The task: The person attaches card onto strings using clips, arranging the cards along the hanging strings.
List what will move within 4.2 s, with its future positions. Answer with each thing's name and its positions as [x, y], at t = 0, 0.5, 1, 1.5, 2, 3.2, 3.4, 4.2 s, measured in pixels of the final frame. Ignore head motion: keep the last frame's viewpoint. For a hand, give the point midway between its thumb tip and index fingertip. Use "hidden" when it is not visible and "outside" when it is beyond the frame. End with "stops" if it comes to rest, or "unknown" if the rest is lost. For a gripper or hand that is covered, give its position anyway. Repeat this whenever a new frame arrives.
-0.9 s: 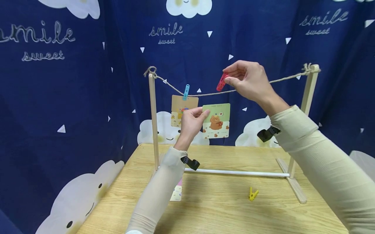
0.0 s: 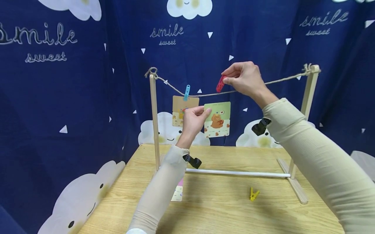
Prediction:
red clip: [221, 84] [222, 88] [221, 92] [220, 94] stops
left hand: [212, 109] [212, 109] [212, 109] [212, 107] [212, 107] [212, 107] [211, 107] [205, 107]
right hand: [225, 77] [225, 82] [224, 85] [223, 88] stops

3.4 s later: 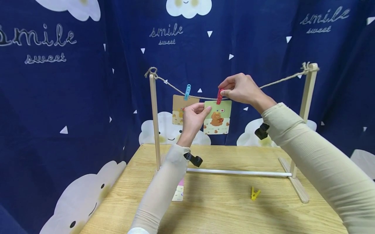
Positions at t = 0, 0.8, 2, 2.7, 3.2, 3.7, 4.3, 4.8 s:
left hand: [211, 107] [205, 107] [202, 122] [196, 134] [190, 145] [188, 155] [180, 164] [176, 171]
right hand: [222, 90] [222, 90] [228, 94] [241, 131] [247, 152] [251, 166] [256, 177] [257, 180]

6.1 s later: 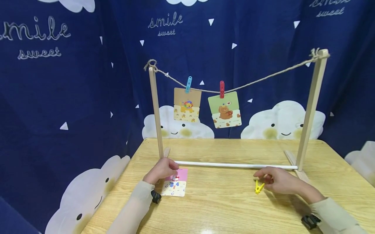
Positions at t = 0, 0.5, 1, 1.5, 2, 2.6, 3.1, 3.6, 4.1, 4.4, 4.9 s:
yellow clip: [258, 187] [259, 188] [258, 188] [259, 188] [259, 188] [259, 188] [259, 187] [258, 186] [255, 181] [254, 177] [253, 174]

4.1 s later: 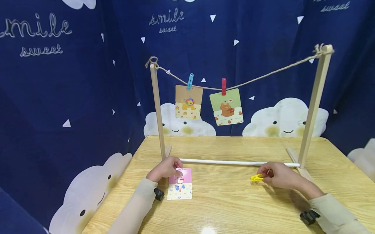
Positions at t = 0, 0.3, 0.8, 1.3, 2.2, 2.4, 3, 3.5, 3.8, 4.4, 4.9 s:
pink cartoon card: [180, 184] [180, 184] [180, 184] [180, 183] [183, 182] [184, 182] [187, 179] [190, 176] [194, 173] [205, 168] [214, 165]
yellow clip: [257, 178] [256, 175] [255, 172] [254, 172] [254, 171] [255, 171] [255, 171] [254, 171] [256, 172] [259, 171] [259, 168]
left hand: [184, 171] [184, 171] [184, 171] [183, 169] [184, 166] [184, 166] [187, 164] [191, 162] [195, 161] [204, 156] [214, 154]
right hand: [262, 177] [262, 174] [260, 173] [259, 173] [259, 172] [259, 172] [259, 172] [259, 171] [259, 171] [259, 169] [260, 166]

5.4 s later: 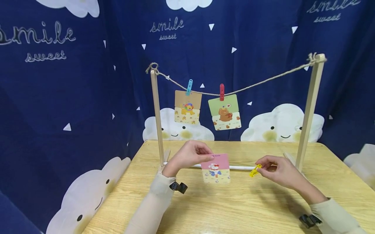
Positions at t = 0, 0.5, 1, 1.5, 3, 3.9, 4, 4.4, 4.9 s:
pink cartoon card: [216, 168] [225, 166] [234, 163] [238, 157] [262, 127] [264, 113] stops
yellow clip: [255, 170] [260, 164] [270, 154] [276, 135] [266, 77] [256, 76] [256, 77] [258, 79] [259, 81]
left hand: [214, 158] [223, 154] [230, 150] [234, 145] [255, 117] [255, 102] stops
right hand: [258, 168] [263, 162] [274, 151] [281, 132] [269, 70] [257, 68] [257, 69] [259, 71] [260, 75]

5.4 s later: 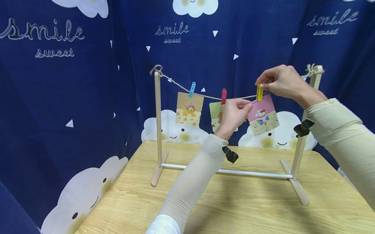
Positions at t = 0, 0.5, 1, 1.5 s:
left hand: [253, 104] [253, 104] [252, 104] [241, 107]

